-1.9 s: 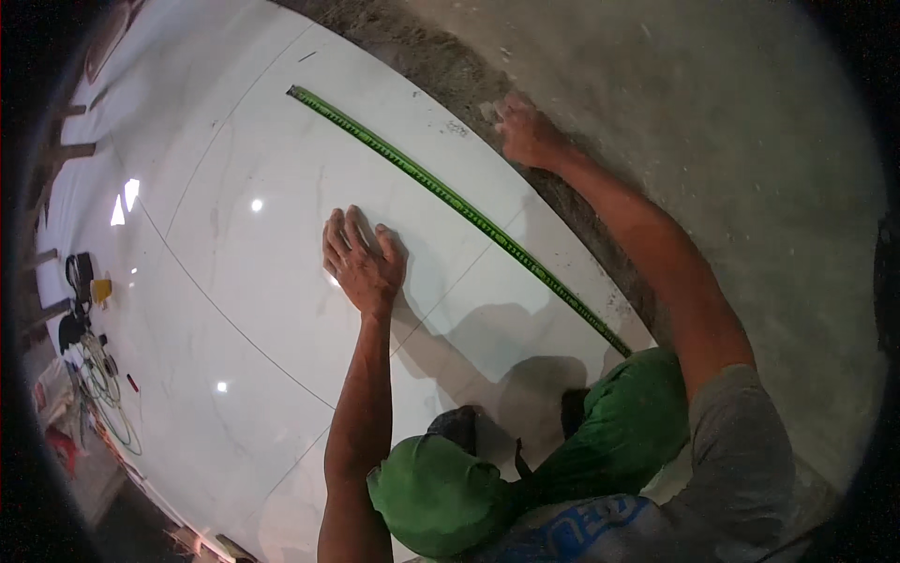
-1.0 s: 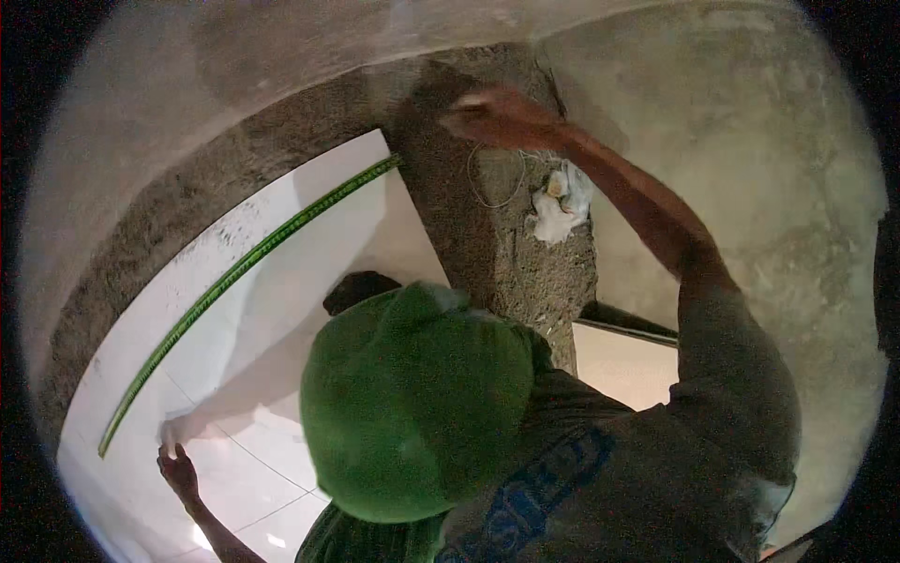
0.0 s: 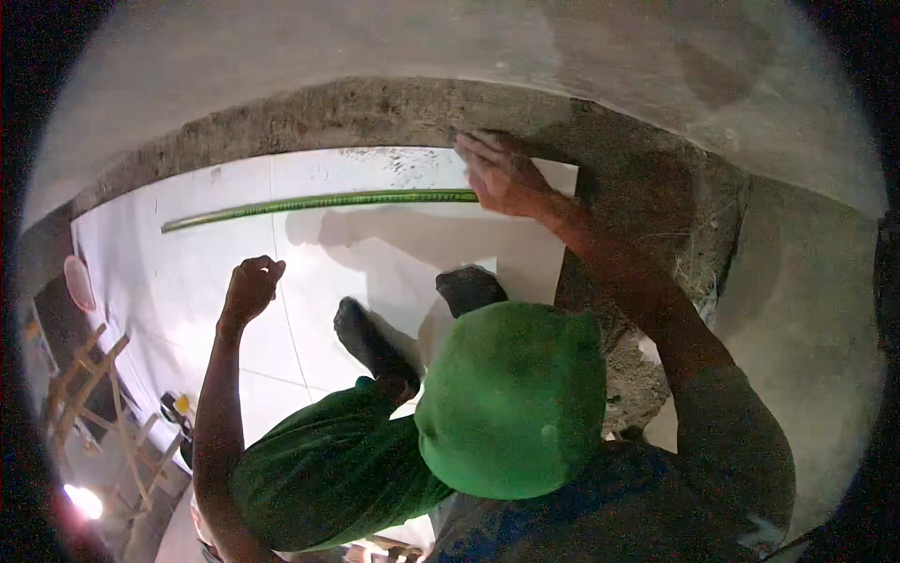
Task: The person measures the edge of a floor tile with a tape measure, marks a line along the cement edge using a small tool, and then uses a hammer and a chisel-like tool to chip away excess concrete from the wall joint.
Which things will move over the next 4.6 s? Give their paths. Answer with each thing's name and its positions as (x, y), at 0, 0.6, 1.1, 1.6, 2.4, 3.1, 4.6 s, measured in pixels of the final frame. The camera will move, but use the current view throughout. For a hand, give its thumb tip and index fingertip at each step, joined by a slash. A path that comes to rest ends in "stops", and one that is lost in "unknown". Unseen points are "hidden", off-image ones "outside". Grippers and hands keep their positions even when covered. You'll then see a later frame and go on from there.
green measuring tape strip: (359, 198) (359, 198) (324, 149) (347, 208) (347, 208) (347, 208) (354, 203)
left hand: (282, 263)/(274, 279) (264, 328)/(263, 337) (264, 297)/(267, 300) (259, 270)/(264, 268) (261, 346)/(266, 348) (231, 338)/(235, 338) (242, 205)/(253, 188)
right hand: (473, 172)/(466, 150) (384, 162)/(373, 141) (348, 178)/(332, 151) (377, 128)/(364, 99) (316, 130)/(305, 107) (358, 135)/(363, 110) (470, 252)/(476, 243)

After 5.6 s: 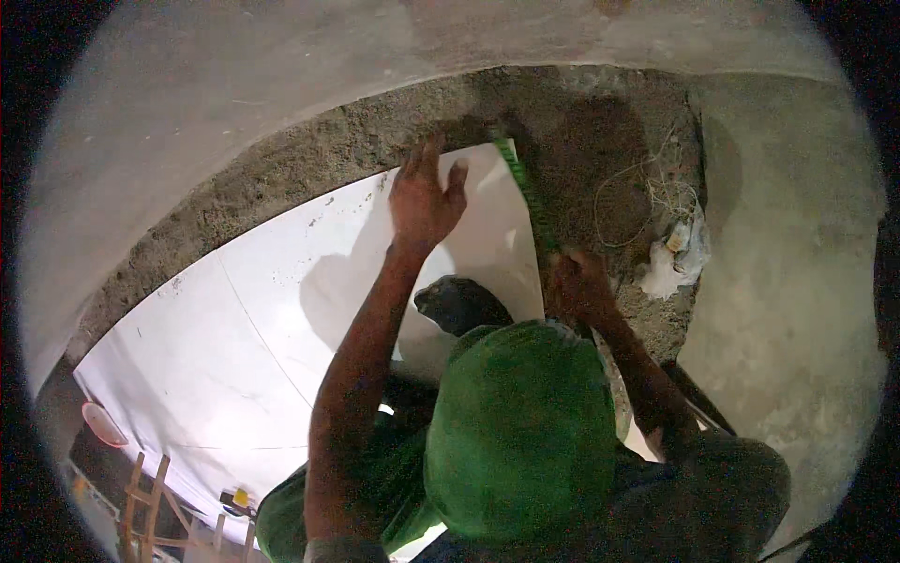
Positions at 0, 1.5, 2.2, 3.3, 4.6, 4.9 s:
green measuring tape strip: (541, 225) (569, 233) (553, 213) (528, 229) (504, 189) (502, 186)
left hand: (465, 163)/(442, 146) (291, 209)/(256, 228) (456, 130)/(448, 90) (271, 327)/(266, 333) (271, 344)/(271, 346) (265, 367)/(268, 354)
right hand: (560, 265)/(552, 271) (572, 261)/(573, 266) (562, 241)/(564, 244) (530, 248)/(528, 248) (510, 195)/(517, 203) (505, 198)/(510, 203)

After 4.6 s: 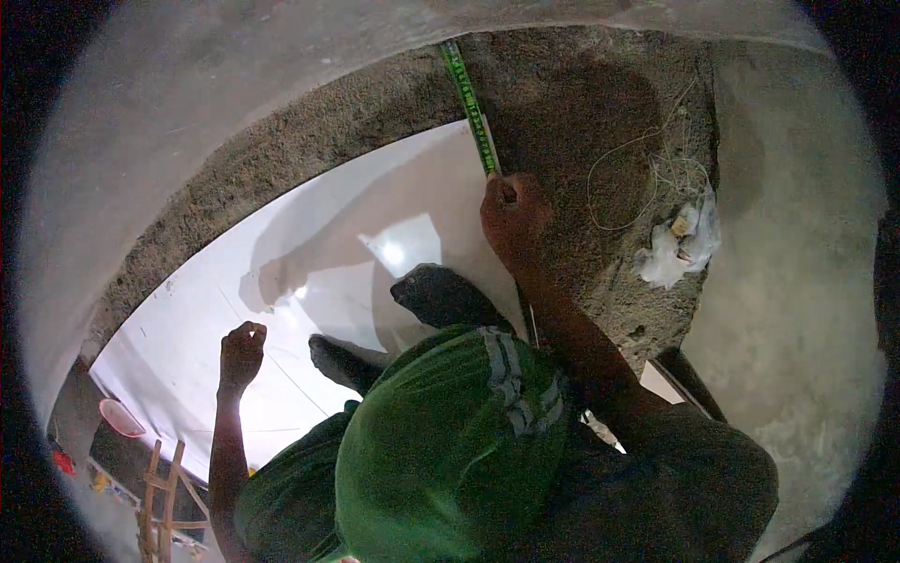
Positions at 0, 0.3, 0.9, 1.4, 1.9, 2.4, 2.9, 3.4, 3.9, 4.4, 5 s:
green measuring tape strip: (491, 166) (491, 163) (492, 160) (492, 165) (493, 165) (491, 162) (492, 161) (493, 161) (494, 163) (489, 162) (517, 132)
left hand: (259, 334)/(260, 335) (257, 355)/(258, 342) (250, 348)/(256, 336) (250, 345)/(255, 337) (248, 347)/(253, 336) (248, 343)/(255, 334) (250, 340)/(255, 332) (252, 337)/(256, 329) (258, 325)/(256, 327) (253, 329)/(256, 329) (268, 325)/(266, 321)
right hand: (492, 176)/(502, 183) (488, 179)/(494, 184) (487, 175)/(497, 166) (489, 185)/(499, 179) (491, 181)/(498, 178) (491, 172)/(498, 167) (489, 175)/(495, 167) (492, 177)/(501, 170) (493, 173)/(504, 163) (486, 181)/(496, 170) (477, 175)/(485, 165)

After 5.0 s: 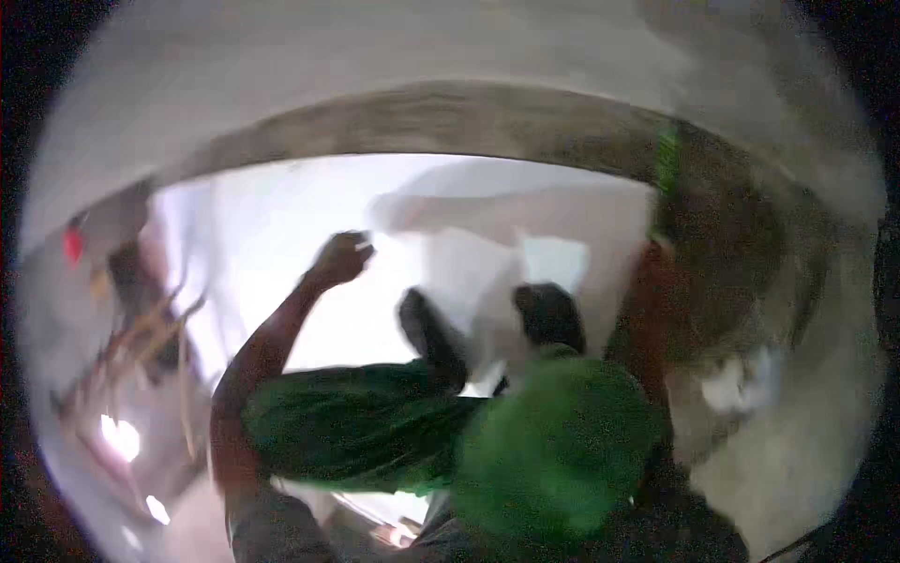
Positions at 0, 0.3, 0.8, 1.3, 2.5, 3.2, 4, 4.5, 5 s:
green measuring tape strip: (661, 218) (671, 212) (688, 220) hidden (541, 478) stops
left hand: (370, 254)/(370, 250) (385, 255)/(383, 253) (400, 234)/(390, 236) (419, 258)/(400, 260) outside unknown
right hand: (626, 239)/(634, 234) (644, 241)/(652, 236) (664, 252)/(674, 246) (676, 300)/(693, 288) outside/(552, 507) (183, 426)/(181, 409) (177, 396)/(177, 394) (254, 527)/(255, 524) (260, 536)/(260, 534)

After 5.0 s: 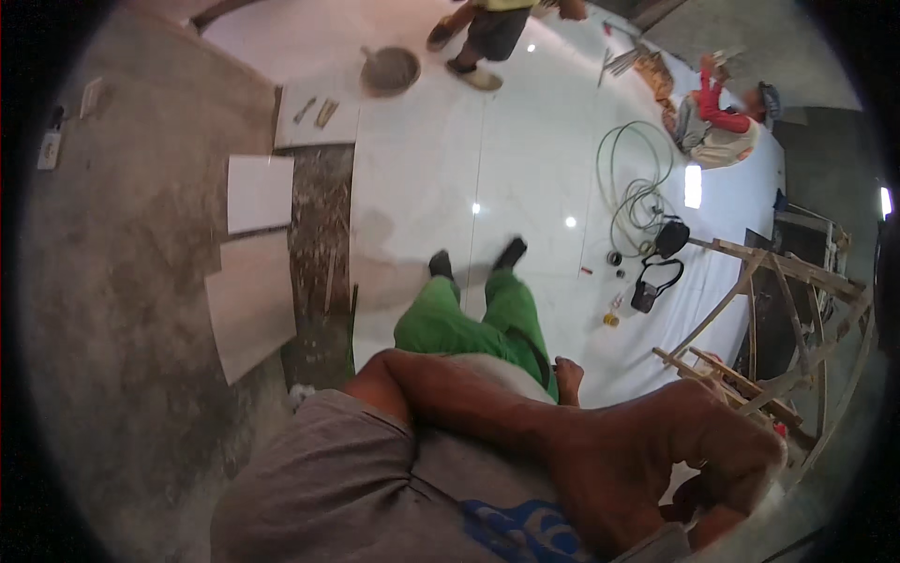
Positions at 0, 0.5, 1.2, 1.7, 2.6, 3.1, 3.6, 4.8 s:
left hand: outside/(684, 546) (480, 226)/(471, 213) (391, 209)/(395, 213) (317, 178)/(324, 188) (267, 88)/(271, 94) outside outside outside
right hand: (562, 355)/(557, 358) (579, 262)/(577, 270) (496, 11)/(496, 18) outside (504, 33)/(508, 45) outside outside outside

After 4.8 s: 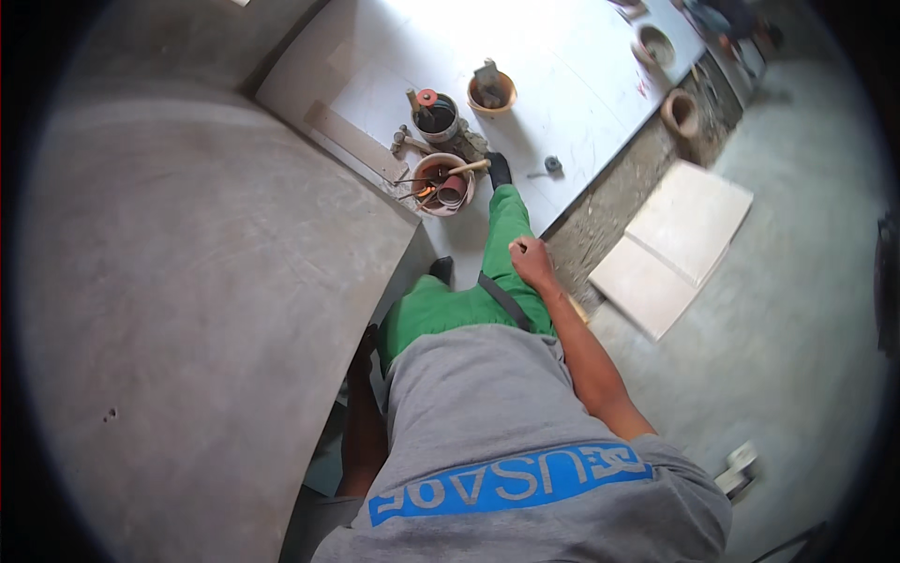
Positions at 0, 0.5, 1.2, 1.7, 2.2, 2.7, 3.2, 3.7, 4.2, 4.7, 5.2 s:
chisel with red handle: (426, 99) (426, 99) (437, 100) (445, 101) (454, 163) (473, 260) (475, 258) (521, 222) (506, 296) (542, 396) (542, 434)
ball-peen hammer with wooden handle: (406, 139) (406, 139) (406, 139) (406, 139) (406, 139) (412, 140) (401, 132) (431, 119) (532, 121) (458, 232) (399, 326)
left hand: (375, 329)/(379, 331) (430, 266)/(434, 264) (486, 169)/(492, 169) (466, 136)/(474, 138) (459, 155)/(465, 156) (485, 249)/(487, 252) (485, 249)/(488, 251) (527, 211)/(529, 216) (525, 303)/(527, 304) (538, 402)/(544, 399) (532, 445)/(534, 439)
right hand: (516, 246)/(515, 246) (568, 180)/(572, 185) (432, 101)/(418, 88) (452, 101)/(443, 93) (474, 154)/(457, 143) (416, 153)/(418, 140) (400, 140)/(407, 130) (441, 121)/(441, 118) (549, 122)/(557, 119) (476, 237)/(485, 220) (403, 335)/(402, 329)

